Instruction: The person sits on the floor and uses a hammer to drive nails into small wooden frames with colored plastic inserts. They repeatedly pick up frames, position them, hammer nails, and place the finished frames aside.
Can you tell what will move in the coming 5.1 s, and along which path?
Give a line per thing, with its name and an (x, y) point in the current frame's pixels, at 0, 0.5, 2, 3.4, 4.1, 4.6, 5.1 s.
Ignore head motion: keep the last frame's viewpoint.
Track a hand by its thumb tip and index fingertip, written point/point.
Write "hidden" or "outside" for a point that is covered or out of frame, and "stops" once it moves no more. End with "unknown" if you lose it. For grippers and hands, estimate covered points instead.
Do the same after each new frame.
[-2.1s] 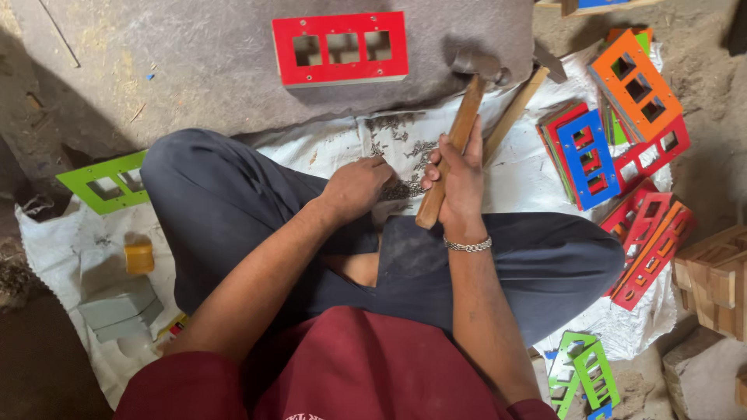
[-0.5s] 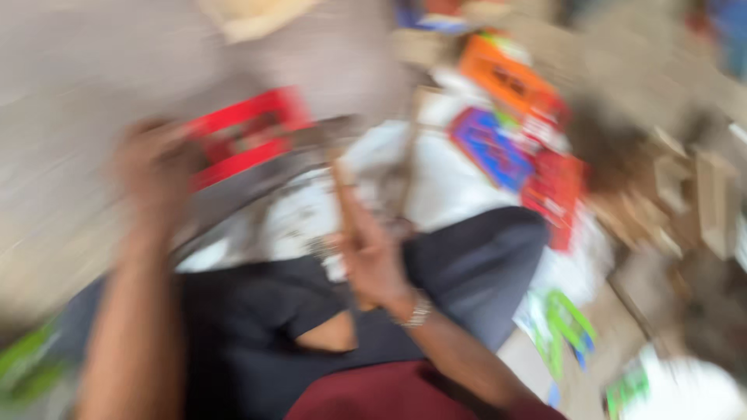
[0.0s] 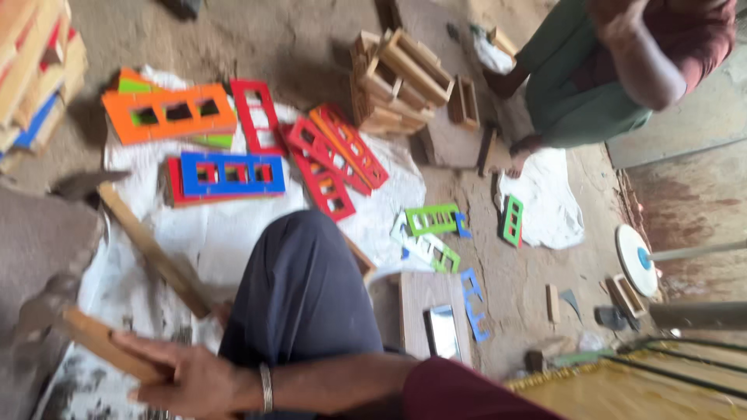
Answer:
ball-peen hammer with wooden handle: (105, 341) (121, 380) outside outside (126, 392) (130, 397) (130, 397)
right hand: (137, 401)/(123, 342) outside/(125, 365) outside outside outside/(121, 358) outside/(125, 355) outside/(123, 354)

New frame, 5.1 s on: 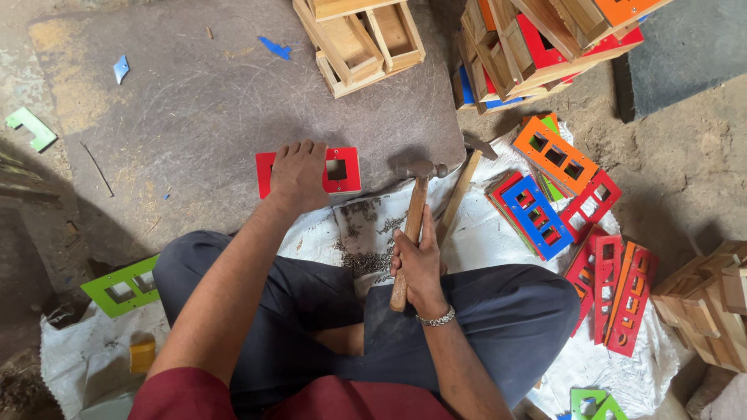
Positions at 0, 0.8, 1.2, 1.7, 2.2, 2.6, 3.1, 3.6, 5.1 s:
ball-peen hammer with wooden handle: (412, 228) (403, 219) (382, 191) (397, 225) (405, 237) (408, 240) (407, 235) (406, 232) (370, 173)
left hand: (324, 189)/(322, 147) (329, 182)/(309, 155) (331, 186)/(311, 159) (323, 174)/(303, 138) (349, 218)/(337, 172) (364, 272)/(368, 264) (367, 249)/(370, 246) (321, 148)/(323, 141) (328, 143)/(308, 118)
right hand: (395, 233)/(426, 206) (386, 238)/(411, 200) (374, 228)/(386, 184) (383, 241)/(404, 208) (390, 243)/(417, 213) (391, 244)/(416, 213) (391, 242)/(417, 210) (390, 238)/(416, 208) (364, 208)/(374, 166)

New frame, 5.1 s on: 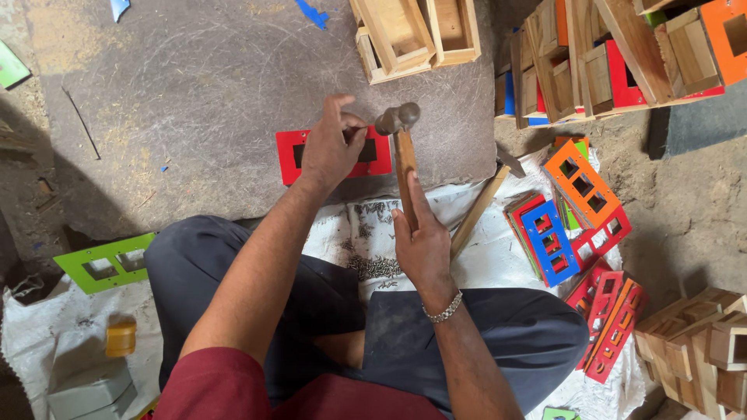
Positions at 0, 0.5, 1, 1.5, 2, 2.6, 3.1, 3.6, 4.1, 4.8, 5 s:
ball-peen hammer with wooden handle: (407, 177) (401, 177) (414, 172) (396, 173) (423, 181) (430, 245) (434, 243) (435, 240) (431, 235) (357, 185) (340, 185)
left hand: (362, 132)/(347, 100) (362, 133)/(345, 104) (360, 135)/(339, 95) (349, 133)/(338, 104) (347, 131)/(336, 104) (375, 281)/(376, 268) (383, 265)/(384, 263) (302, 146)/(312, 137) (308, 140)/(315, 135) (303, 141)/(283, 107) (301, 144)/(272, 102)
right hand: (392, 213)/(414, 172) (390, 212)/(407, 171) (399, 206)/(425, 168) (384, 207)/(403, 168) (398, 213)/(426, 179) (417, 251)/(443, 220) (420, 247)/(446, 217) (421, 245)/(448, 216) (411, 249)/(444, 216) (351, 222)/(362, 179) (337, 218)/(343, 172)

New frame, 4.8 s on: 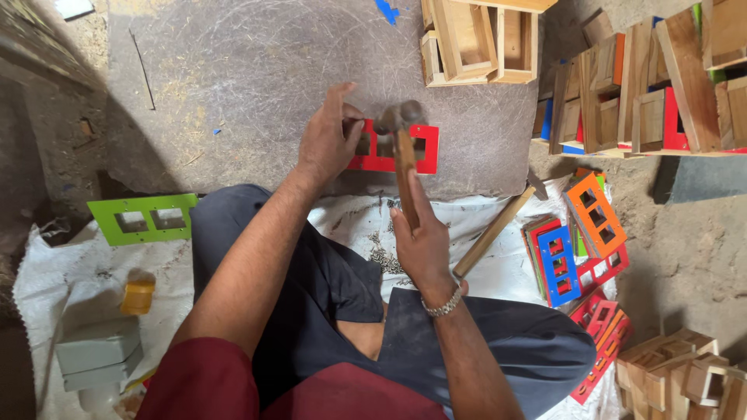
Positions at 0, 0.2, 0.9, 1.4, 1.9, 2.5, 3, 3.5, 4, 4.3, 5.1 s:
wooden box with red three-window faceplate: (386, 147) (383, 150) (392, 151) (393, 153) (392, 148) (398, 139) (381, 142) (409, 154) (379, 132) (351, 133) (538, 237)
ball-peen hammer with wooden handle: (407, 177) (394, 173) (430, 166) (397, 170) (428, 189) (420, 235) (426, 236) (492, 221) (473, 228) (448, 251) (436, 279)
left hand: (358, 123)/(350, 85) (355, 125)/(342, 77) (356, 129)/(336, 70) (349, 125)/(334, 74) (346, 126)/(336, 75) (378, 135)/(372, 97) (351, 120)/(353, 82) (398, 156)/(400, 91) (362, 120)/(351, 69) (316, 122)/(303, 102) (455, 236)/(439, 168)
right hand: (393, 212)/(414, 172) (382, 205)/(401, 161) (410, 204)/(440, 165) (387, 206)/(408, 166) (407, 217)/(437, 182) (406, 253)/(435, 218) (408, 252)/(437, 216) (460, 260)/(505, 221) (448, 255)/(494, 212) (431, 261)/(459, 229) (431, 254)/(434, 241)

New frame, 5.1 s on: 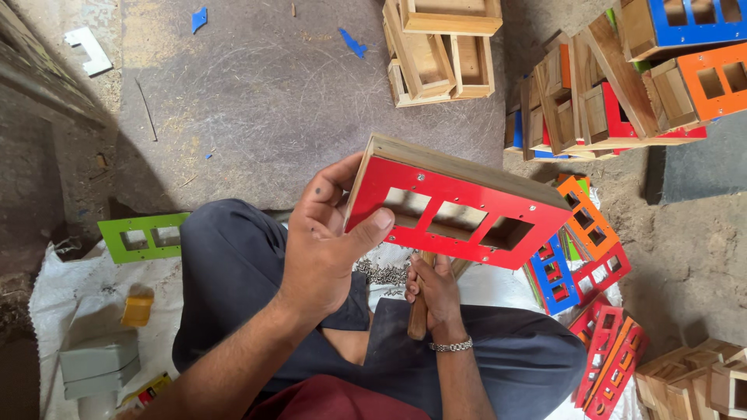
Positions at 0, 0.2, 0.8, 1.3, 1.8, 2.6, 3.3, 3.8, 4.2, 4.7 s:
wooden box with red three-window faceplate: (458, 208) (441, 190) (337, 158) (371, 145) (359, 157) (360, 154) (393, 186) (600, 145) outside outside
ball-peen hammer with wooden handle: (423, 280) (426, 262) (429, 250) (423, 246) (415, 201) (399, 193) (460, 256) (465, 255) (456, 246) (461, 256)
left hand: (384, 217)/(369, 160) (368, 196)/(351, 155) (343, 186)/(301, 136) (382, 175)/(347, 128) (380, 180)/(337, 138) (380, 178)/(337, 136) (375, 191)/(371, 174) (479, 157)/(495, 131) outside (687, 13)/outside
right hand: (414, 256)/(418, 244) (414, 256)/(428, 233) (416, 252)/(438, 225) (407, 256)/(436, 226) (404, 242)/(433, 206) (398, 239)/(413, 200) (453, 259)/(471, 241) (455, 265)/(468, 245) (444, 259)/(458, 242) (454, 258)/(467, 241)

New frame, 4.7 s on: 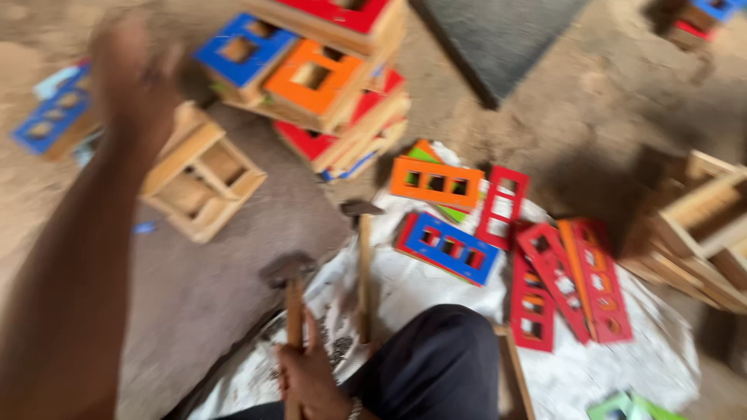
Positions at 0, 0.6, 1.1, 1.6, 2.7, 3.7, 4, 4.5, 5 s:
ball-peen hammer with wooden handle: (294, 333) (258, 334) (303, 331) (323, 324) (318, 308) (261, 338) (316, 318) (303, 318) (264, 298)
open plain wooden box: (177, 142) (169, 240) (161, 337) (183, 343) (177, 331) (200, 297) (190, 321) (182, 321) hidden
blue three-window faceplate: (451, 247) (451, 247) (451, 247) (451, 247) (451, 247) (451, 247) (451, 247) (451, 247) (413, 247)
left hand: (184, 67)/(154, 41) (202, 163)/(191, 149) (142, 375)/(130, 364) (111, 378)/(90, 369) (121, 398)/(69, 377) (146, 377)/(138, 368) (124, 395)/(117, 389) (204, 343)/(198, 330) (285, 282)/(279, 272)
right hand: (275, 349)/(301, 308) (266, 340)/(287, 319) (247, 366)/(256, 358) (239, 378)/(247, 355) (222, 402)/(241, 392) outside (248, 378)/(275, 365) (291, 379)/(322, 323) (423, 287)/(436, 266)

